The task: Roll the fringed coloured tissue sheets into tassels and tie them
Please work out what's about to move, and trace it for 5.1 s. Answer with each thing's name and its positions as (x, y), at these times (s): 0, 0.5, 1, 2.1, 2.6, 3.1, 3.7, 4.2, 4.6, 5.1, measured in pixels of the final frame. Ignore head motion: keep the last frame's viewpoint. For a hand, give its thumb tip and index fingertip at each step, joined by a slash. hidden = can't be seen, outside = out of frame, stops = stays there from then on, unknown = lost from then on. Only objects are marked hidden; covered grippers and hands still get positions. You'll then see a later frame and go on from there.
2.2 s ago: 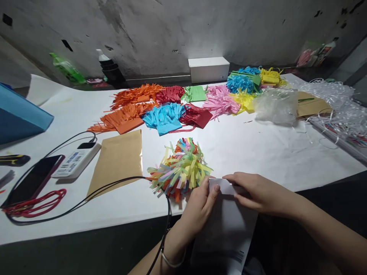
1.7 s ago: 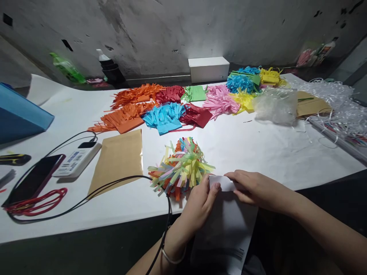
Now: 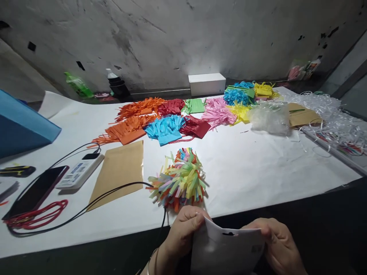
white packaging pouch: (225, 255) (187, 263) hidden hidden hidden hidden (128, 253) stops
multicoloured tassel bunch: (179, 180) (179, 180) (179, 180) (179, 180) (170, 164) (161, 169) stops
brown sticker backing sheet: (120, 173) (120, 173) (120, 173) (126, 227) (157, 218) (187, 209) (208, 220) (203, 233) (203, 231) (205, 233)
left hand: (204, 213)/(211, 230) (187, 234)/(211, 251) (44, 249)/(78, 234) (88, 246)/(108, 227) unknown

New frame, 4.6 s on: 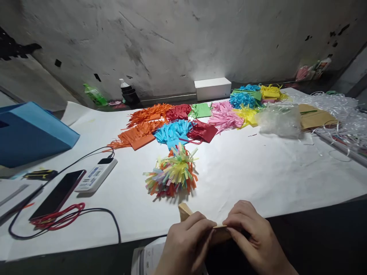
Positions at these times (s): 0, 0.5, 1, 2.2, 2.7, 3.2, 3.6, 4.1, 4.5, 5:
white packaging pouch: (149, 260) (149, 260) (149, 260) hidden hidden (235, 261) (220, 246) (224, 241) (225, 237) (230, 245)
brown sticker backing sheet: (215, 238) (217, 241) (220, 234) (256, 208) (289, 175) (304, 179) stops
left hand: (209, 231)/(219, 229) (213, 232)/(220, 238) (211, 220)/(216, 229) (206, 214)/(204, 193) unknown
right hand: (231, 225)/(225, 230) (230, 225)/(223, 232) (240, 247)/(226, 244) (291, 180)/(317, 163) (293, 141)/(310, 126) (246, 235)/(266, 199) (263, 203)/(267, 198) (226, 204)/(230, 212) (231, 204)/(229, 203) (233, 200)/(233, 192)

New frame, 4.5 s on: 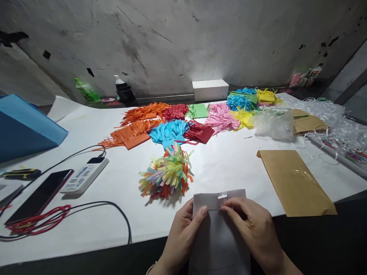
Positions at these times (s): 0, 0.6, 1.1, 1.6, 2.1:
white packaging pouch: (220, 241) (223, 246) (216, 227) (216, 193) (216, 167)
brown sticker backing sheet: (295, 181) (295, 181) (295, 181) (286, 184) (286, 193)
left hand: (209, 206)/(212, 198) (210, 209)/(212, 201) (198, 193)/(194, 184) unknown
right hand: (226, 206)/(224, 205) (228, 202)/(228, 195) (252, 215)/(264, 183) (290, 151)/(289, 141) (310, 168)/(302, 169)

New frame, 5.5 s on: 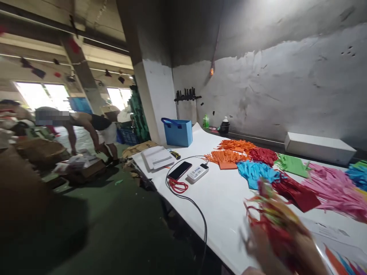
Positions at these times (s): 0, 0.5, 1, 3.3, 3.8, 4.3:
white packaging pouch: (338, 248) outside (356, 264) hidden hidden outside

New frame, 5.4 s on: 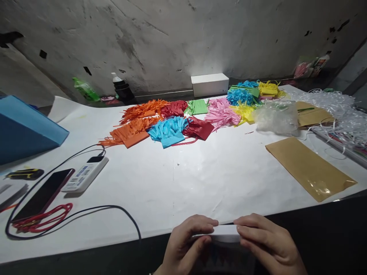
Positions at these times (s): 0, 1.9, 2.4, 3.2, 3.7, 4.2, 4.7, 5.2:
white packaging pouch: (224, 252) (212, 264) (211, 262) (247, 258) (238, 259) stops
left hand: (206, 238)/(214, 231) (216, 264)/(219, 230) outside/(212, 224) (238, 258)/(246, 254) (266, 262)/(272, 262) (263, 265)/(269, 266) (261, 270)/(268, 268) (253, 255)/(258, 261)

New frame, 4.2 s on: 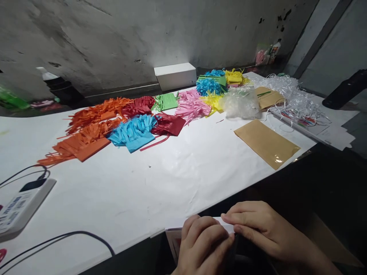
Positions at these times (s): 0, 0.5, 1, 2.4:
white packaging pouch: (202, 244) (202, 245) (203, 245) (216, 242)
left hand: (225, 241)/(232, 239) (225, 245)/(232, 242) (219, 235)/(223, 239) (197, 231)/(205, 221)
right hand: (236, 230)/(218, 224) (237, 231)/(218, 228) (233, 249)/(217, 227) (234, 235)/(229, 229)

